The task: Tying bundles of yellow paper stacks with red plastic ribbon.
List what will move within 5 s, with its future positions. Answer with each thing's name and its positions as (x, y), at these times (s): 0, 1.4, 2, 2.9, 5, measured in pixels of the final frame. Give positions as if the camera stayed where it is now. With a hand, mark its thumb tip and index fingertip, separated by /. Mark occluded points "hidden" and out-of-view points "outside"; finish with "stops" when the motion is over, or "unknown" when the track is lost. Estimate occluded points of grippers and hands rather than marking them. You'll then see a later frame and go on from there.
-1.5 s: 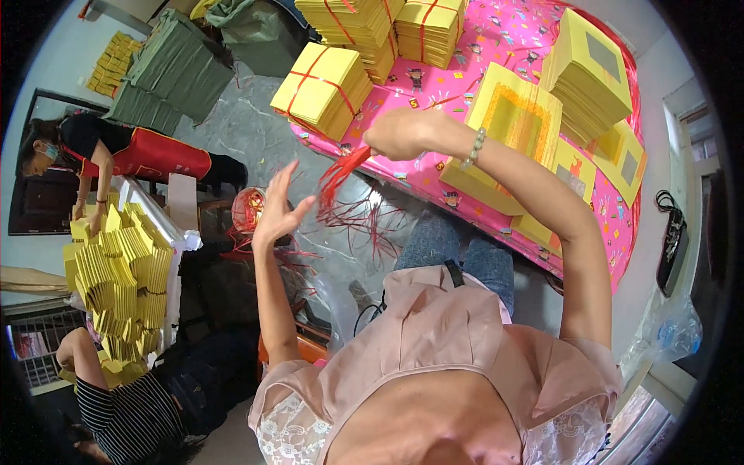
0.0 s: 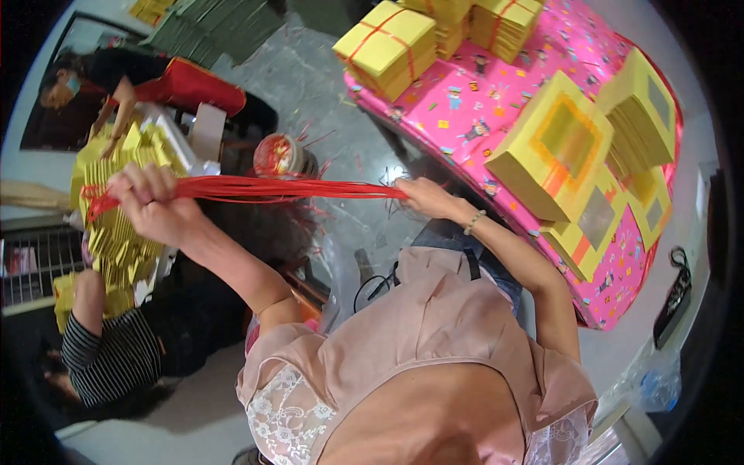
bunch of red plastic ribbons: (279, 188) (366, 148) (361, 130) (412, 133) (372, 186)
left hand: (110, 183)/(133, 188) (317, 181)/(310, 152) (286, 163)/(289, 154) (419, 136)/(427, 128) (375, 177)/(374, 178)
right hand: (405, 200)/(404, 192) (385, 147)/(403, 147) (416, 131)/(430, 135) (441, 131)/(443, 127) (389, 181)/(387, 175)

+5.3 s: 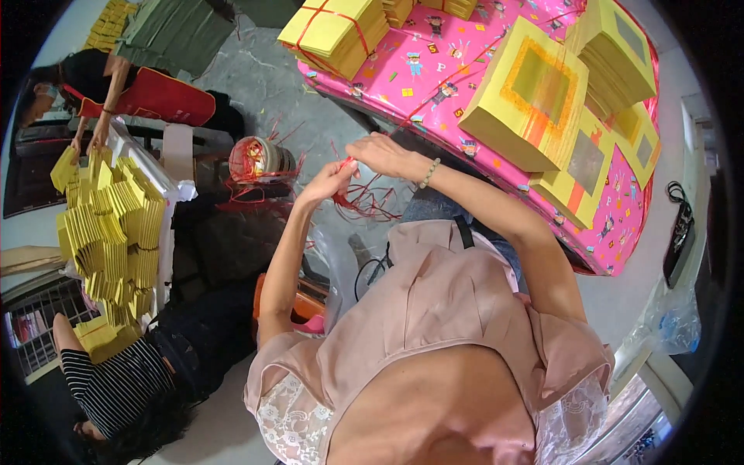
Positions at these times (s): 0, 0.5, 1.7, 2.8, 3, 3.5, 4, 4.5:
bunch of red plastic ribbons: (351, 172) (339, 142) (316, 135) (354, 118) (370, 140) (344, 123) (394, 103) (271, 128)
left hand: (356, 164)/(357, 179) (335, 148)/(333, 156) (271, 177)/(271, 175) (328, 140)/(317, 117) (371, 113)/(366, 83) (356, 66)/(366, 74) (374, 28)/(379, 8) (137, 111)/(155, 118)
right hand: (360, 158)/(361, 154) (352, 139)/(352, 135) (373, 107)/(375, 102) (379, 102)/(382, 97) (374, 114)/(377, 108) (391, 31)/(397, 29) outside (316, 149)/(312, 131)

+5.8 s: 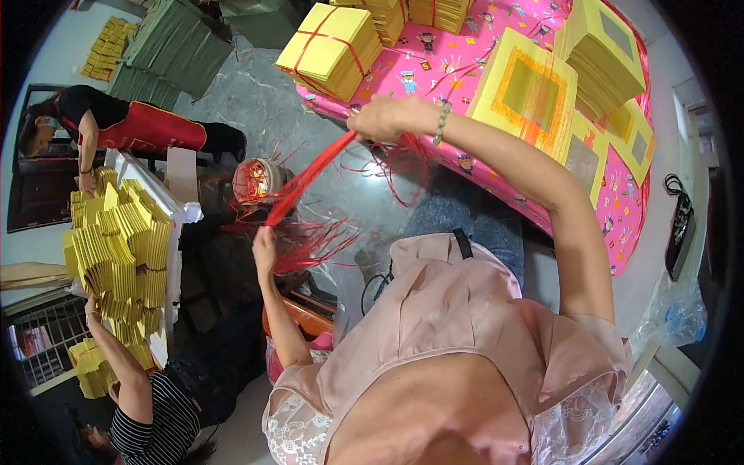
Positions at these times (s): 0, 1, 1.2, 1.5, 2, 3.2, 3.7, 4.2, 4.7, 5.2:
bunch of red plastic ribbons: (314, 171) (330, 137) (349, 133) (357, 123) (370, 123) (244, 220) (326, 172) (327, 148) (281, 152) (279, 127)
left hand: (268, 228)/(272, 235) (280, 199)/(276, 187) (344, 146)/(328, 114) (337, 149)/(340, 146) (377, 127)/(381, 134) (112, 282)/(130, 279) (313, 174)/(290, 138) (304, 147)/(301, 169) (235, 151)/(219, 118) (249, 147)/(273, 159)
right hand: (366, 138)/(367, 132) (392, 102)/(394, 97) (371, 115)/(373, 109) (390, 105)/(392, 100) (386, 116)/(388, 106) (350, 184)/(350, 176) (346, 165)/(347, 157) (344, 154)/(358, 143) (313, 135)/(331, 124) (306, 103)/(324, 97)

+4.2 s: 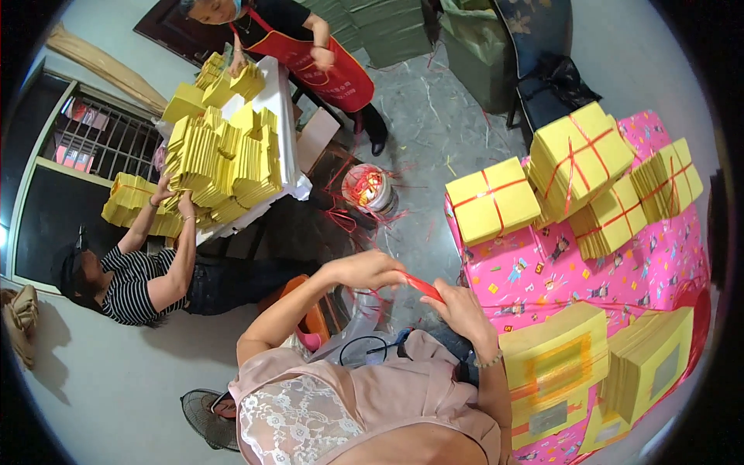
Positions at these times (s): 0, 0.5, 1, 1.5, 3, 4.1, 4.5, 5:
bunch of red plastic ribbons: (421, 286) (391, 272) (402, 270) (369, 271) (389, 245) (421, 263) (401, 274) (462, 290)
teal-handled scissors: hidden hidden hidden (258, 65) (352, 137) (566, 356) stops
left hand: (407, 280)/(395, 284) (363, 258)/(371, 212) (373, 267)/(382, 278) (369, 271)/(393, 249) (336, 279)/(331, 293) (362, 288)/(349, 306) (320, 282)/(309, 293) (412, 295)/(440, 254)
right hand: (426, 298)/(442, 295) (417, 288)/(434, 286) (427, 281)/(444, 277) (367, 269)/(378, 259) (360, 130)/(357, 142) (452, 328)/(478, 248) (475, 292)/(481, 282) (497, 306)/(506, 301)

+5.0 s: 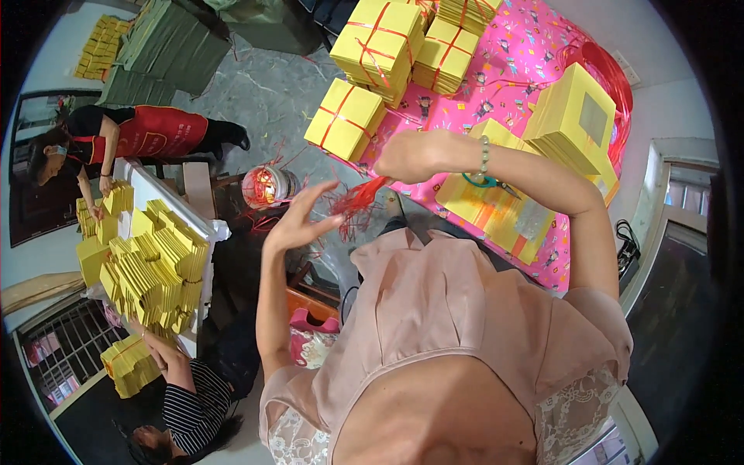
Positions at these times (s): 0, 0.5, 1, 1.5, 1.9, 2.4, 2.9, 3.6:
bunch of red plastic ribbons: (365, 192) (368, 149) (404, 127) (313, 215) (293, 247) (314, 205) (338, 192) (328, 199)
left hand: (340, 225)/(334, 184) (376, 164)/(388, 169) (414, 134)/(397, 101) (144, 221)/(188, 234) (156, 270)/(151, 279) (293, 230)/(296, 216) (295, 242)/(282, 222) (293, 240)/(293, 241)
right hand: (397, 181)/(401, 173) (394, 127)/(398, 121) (412, 101)/(389, 100) (354, 226)/(341, 208) (352, 199)/(350, 194) (332, 206)/(333, 196) (363, 185)/(368, 177) (368, 187)/(372, 174)

